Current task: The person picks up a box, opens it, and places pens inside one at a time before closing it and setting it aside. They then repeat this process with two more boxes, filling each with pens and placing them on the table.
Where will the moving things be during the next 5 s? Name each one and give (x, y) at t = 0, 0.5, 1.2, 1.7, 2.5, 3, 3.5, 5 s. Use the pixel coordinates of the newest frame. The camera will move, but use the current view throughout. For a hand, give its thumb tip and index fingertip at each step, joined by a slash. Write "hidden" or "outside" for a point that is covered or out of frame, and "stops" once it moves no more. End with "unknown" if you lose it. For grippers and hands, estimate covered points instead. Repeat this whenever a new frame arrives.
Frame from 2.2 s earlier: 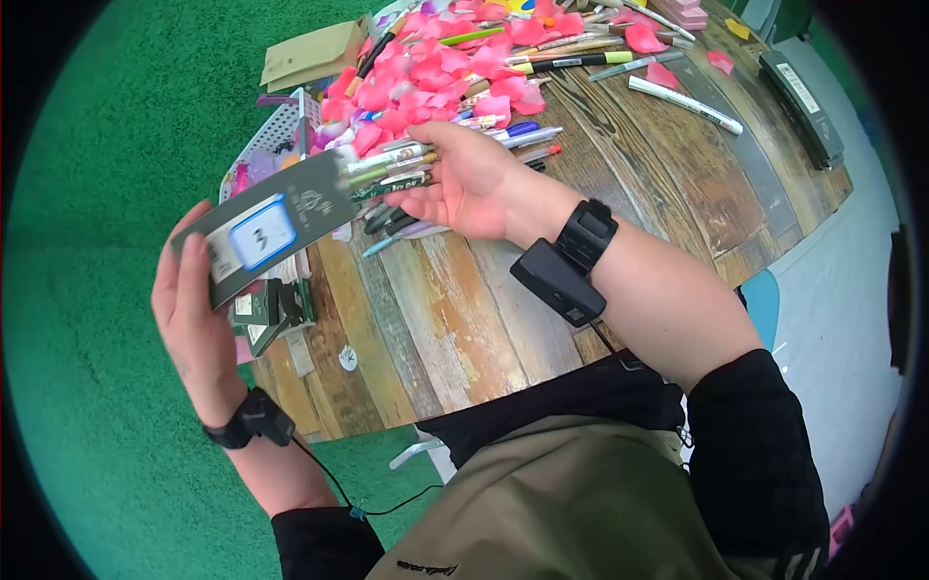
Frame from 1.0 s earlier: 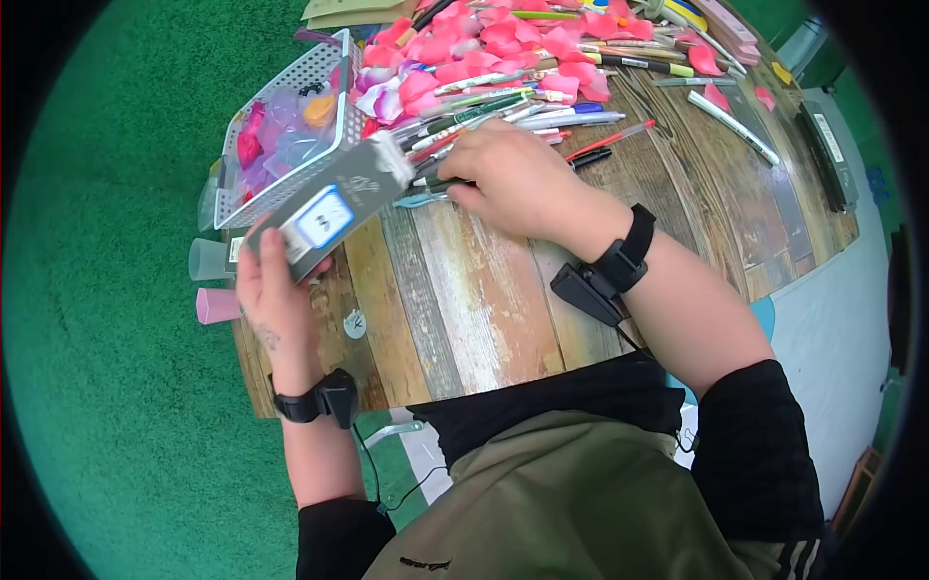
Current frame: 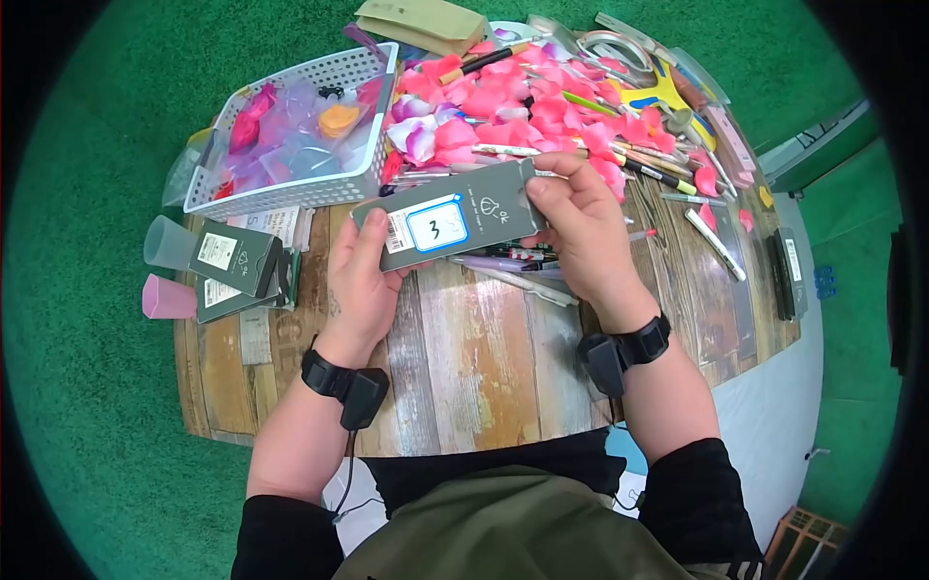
dark green pen box with a blue-edged '3' sticker: (447, 217) (434, 214) (219, 237) (230, 241) (274, 220) (282, 222) stops
dark green pen box: (232, 258) (232, 258) (232, 258) (232, 258) (232, 258) (232, 258) (259, 366) (227, 254)
dark green pen box: (235, 294) (235, 294) (235, 294) (235, 294) (235, 294) (235, 294) (276, 342) (230, 271)
dark green pen box: hidden hidden hidden hidden hidden (251, 322) (250, 317) (220, 291)
left hand: (370, 213)/(394, 198) (370, 213)/(383, 188) (158, 251)/(138, 221) (201, 283)/(194, 202) (244, 266)/(266, 210) (225, 346)/(214, 301) (233, 377)/(236, 332) (226, 309)/(223, 216)
right hand: (533, 183)/(528, 163) (512, 201)/(514, 165) (533, 191)/(496, 197) (524, 195)/(495, 202) (519, 194)/(494, 202) (523, 191)/(499, 199) (514, 197)/(491, 201) (504, 205)/(491, 214)

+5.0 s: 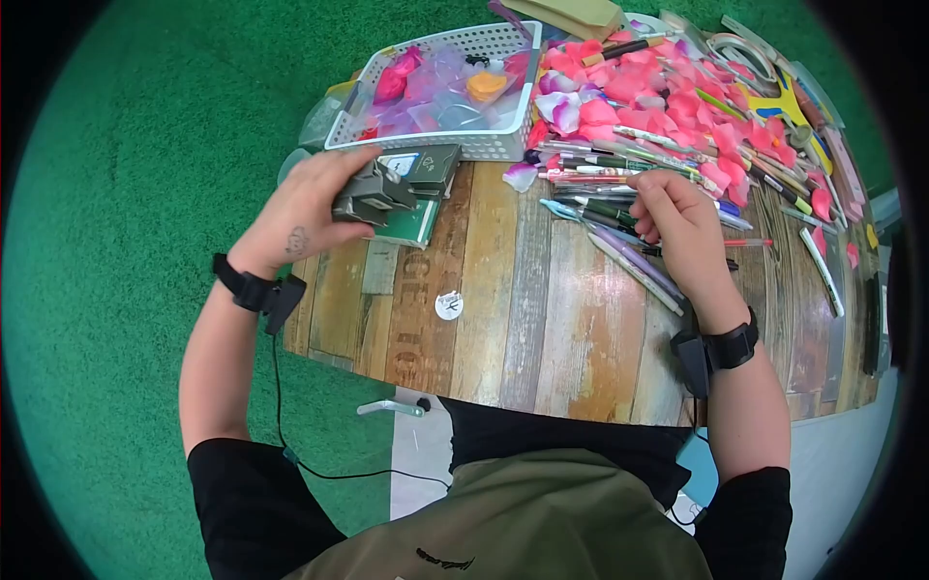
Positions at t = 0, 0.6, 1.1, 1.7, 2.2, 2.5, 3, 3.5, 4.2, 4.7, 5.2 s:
dark green pen box: (370, 186) (377, 160) (385, 136) (389, 131) (375, 136) stops
dark green pen box: (372, 200) (379, 177) (402, 160) (403, 159) (380, 165) stops
dark green pen box: (360, 215) (359, 194) (391, 188) (391, 183) (366, 188) stops
left hand: (361, 233)/(375, 148) (359, 197)/(362, 142) (407, 200)/(382, 142) (406, 176)/(385, 126) (533, 195)/(515, 199) (576, 171)/(564, 179) (536, 171)/(537, 188) (561, 219)/(575, 225) (597, 253)/(633, 250) (608, 255)/(630, 261) (606, 259)/(627, 264)
right hand: (640, 181)/(627, 189) (635, 184)/(624, 192) (632, 187)/(621, 194) (630, 188)/(620, 195) (627, 187)/(618, 196) (626, 186)/(617, 196) (627, 190)/(618, 194) (607, 241)/(623, 243) (614, 217)/(633, 226) unknown

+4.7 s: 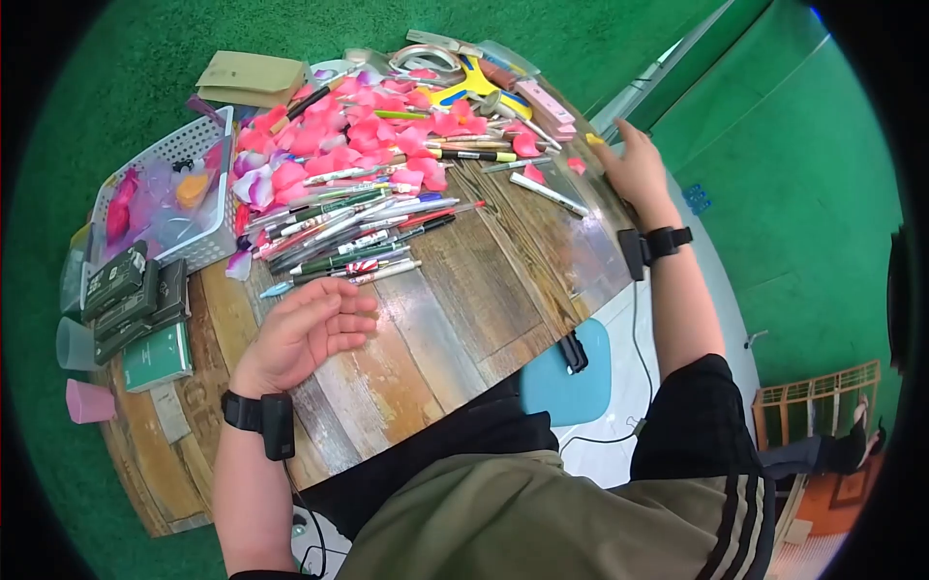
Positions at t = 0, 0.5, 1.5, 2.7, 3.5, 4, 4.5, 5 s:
dark green pen box: (631, 187) (635, 184) (296, 242) (314, 187) (149, 393) (142, 372) (161, 380) (151, 357)
bunch of dark green pens: hidden hidden hidden (358, 230) (342, 195) (322, 217) (339, 214) (339, 214)
left hand: (331, 294)/(353, 289) (331, 299)/(351, 293) (226, 250)/(260, 243) (281, 142)/(282, 102) (95, 417)/(98, 397) (93, 392)/(84, 382) (173, 403)/(154, 382) (152, 397)/(149, 370)
right hand: (596, 143)/(617, 122) (633, 205)/(648, 182) (350, 202)/(333, 180) (364, 179)/(331, 208) (354, 198)/(357, 192) (353, 212)/(347, 203) (362, 209)/(357, 202) (569, 170)/(583, 145)

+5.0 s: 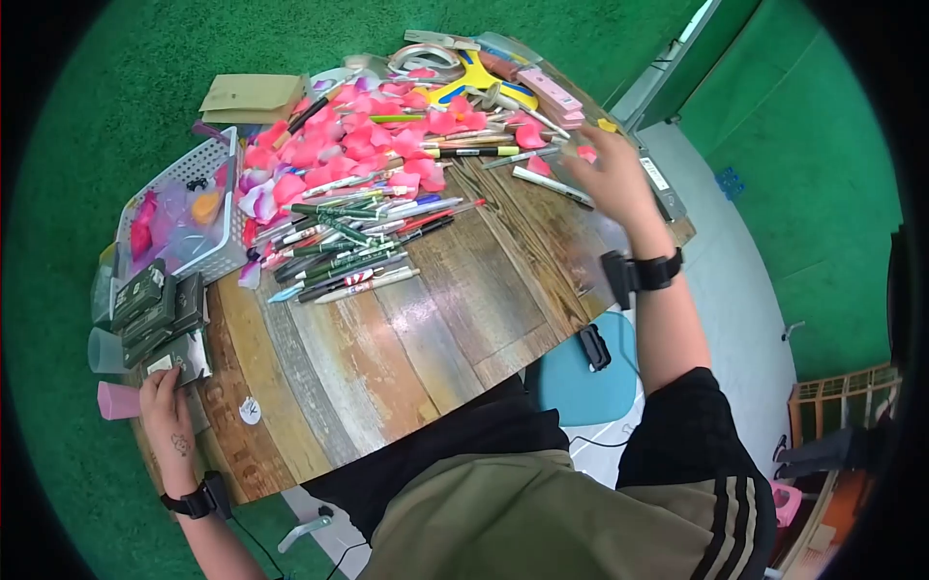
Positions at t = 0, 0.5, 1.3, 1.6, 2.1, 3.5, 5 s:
dark green pen box: (658, 184) (652, 178) (278, 360) (293, 331) (260, 276) (173, 402) (161, 367)
left hand: (174, 396)/(172, 372) (182, 397)/(183, 388) (210, 377)/(233, 360) (216, 340)/(238, 329) (184, 248)/(199, 245) (128, 416)/(139, 397) (266, 411)/(263, 398)
right hand: (567, 160)/(582, 132) (656, 199)/(677, 179) (291, 333)/(263, 295) (325, 303)/(286, 269) (335, 256)/(309, 226) (353, 207)/(348, 184) (438, 192)/(435, 163)

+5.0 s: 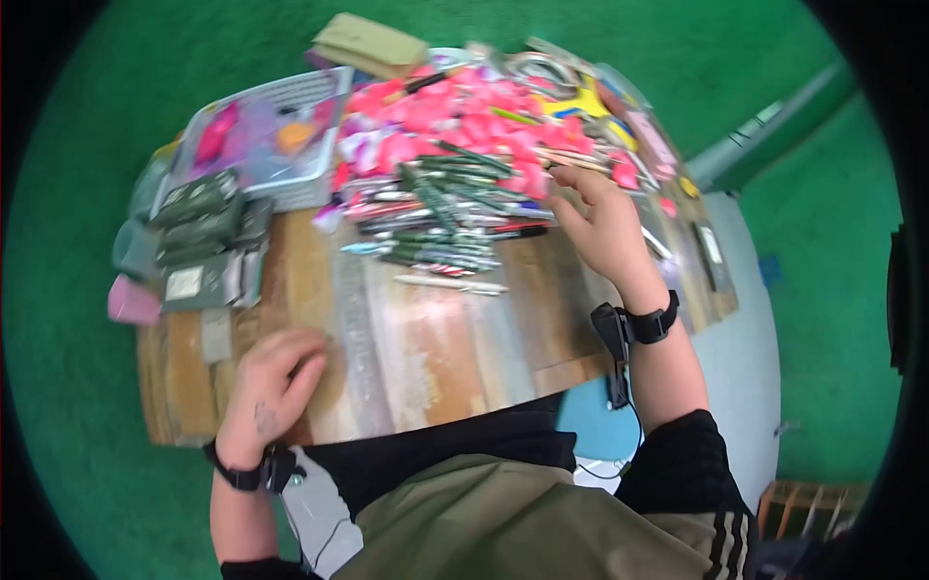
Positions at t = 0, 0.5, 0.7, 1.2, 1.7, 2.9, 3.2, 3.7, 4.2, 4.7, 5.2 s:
dark green pen box: (713, 255) (710, 250) (713, 239) (400, 217) (376, 211) (513, 88) (309, 96) (370, 235) (379, 227) (380, 225) (376, 218)
bunch of dark green pens: hidden hidden hidden hidden hidden (475, 185) (486, 186) (534, 155) (433, 183) (416, 177) (416, 177)
left hand: (317, 363)/(316, 348) (351, 373)/(354, 330) (373, 368)/(376, 331) (343, 194)/(370, 203) (318, 198)/(348, 206) (358, 4)/(356, 12) (197, 129)/(236, 108) (303, 200)/(338, 205) (312, 202)/(348, 204) (313, 196)/(344, 197) (311, 194)/(344, 195)
right hand: (558, 202)/(559, 173) (701, 271)/(721, 254) (718, 253)/(717, 249) (432, 249)/(423, 178) (444, 209)/(438, 174) (468, 176)/(442, 181) (481, 172)/(463, 177) (544, 144)/(519, 158) (502, 160)/(496, 150) (480, 180)/(483, 158) (461, 203)/(451, 183)

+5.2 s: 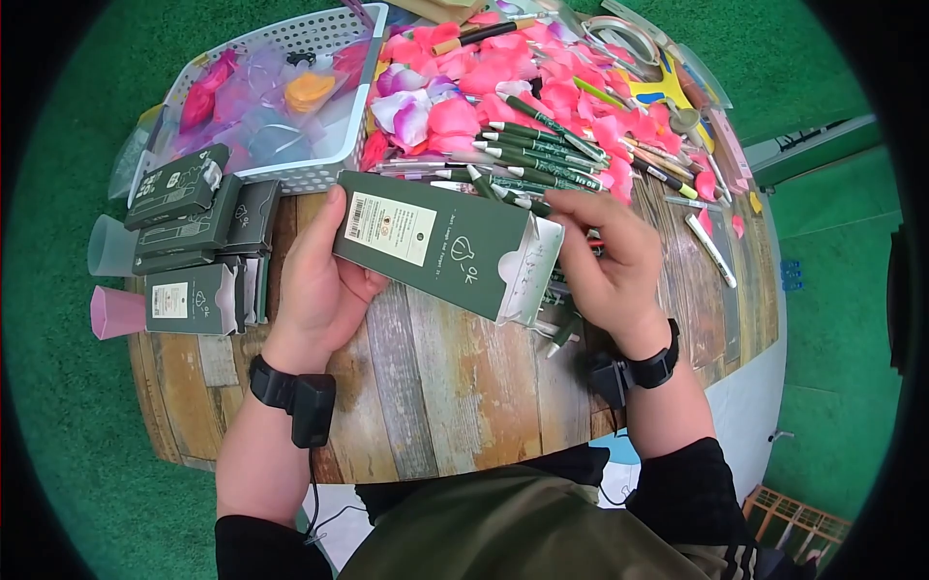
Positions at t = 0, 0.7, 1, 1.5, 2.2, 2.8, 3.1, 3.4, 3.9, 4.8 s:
dark green pen box: (443, 246) (446, 261) (440, 254) (444, 244) (448, 242) (447, 246) (447, 248) (449, 249) (453, 251) (460, 255)
left hand: (332, 185)/(381, 185) (340, 189)/(391, 192) (337, 186)/(384, 190) (341, 187)/(391, 191) (343, 188)/(389, 194) (348, 190)/(392, 199) (338, 190)/(393, 198) (333, 189)/(394, 195) (340, 191)/(398, 200) (357, 200)/(409, 205)
right hand: (558, 224)/(550, 196) (547, 299)/(541, 257) (518, 331)/(525, 247) (518, 301)/(531, 206) (525, 274)/(530, 201) (511, 287)/(516, 209) (511, 287)/(513, 215) (510, 287)/(510, 218) (507, 285)/(505, 222) (502, 287)/(498, 226)

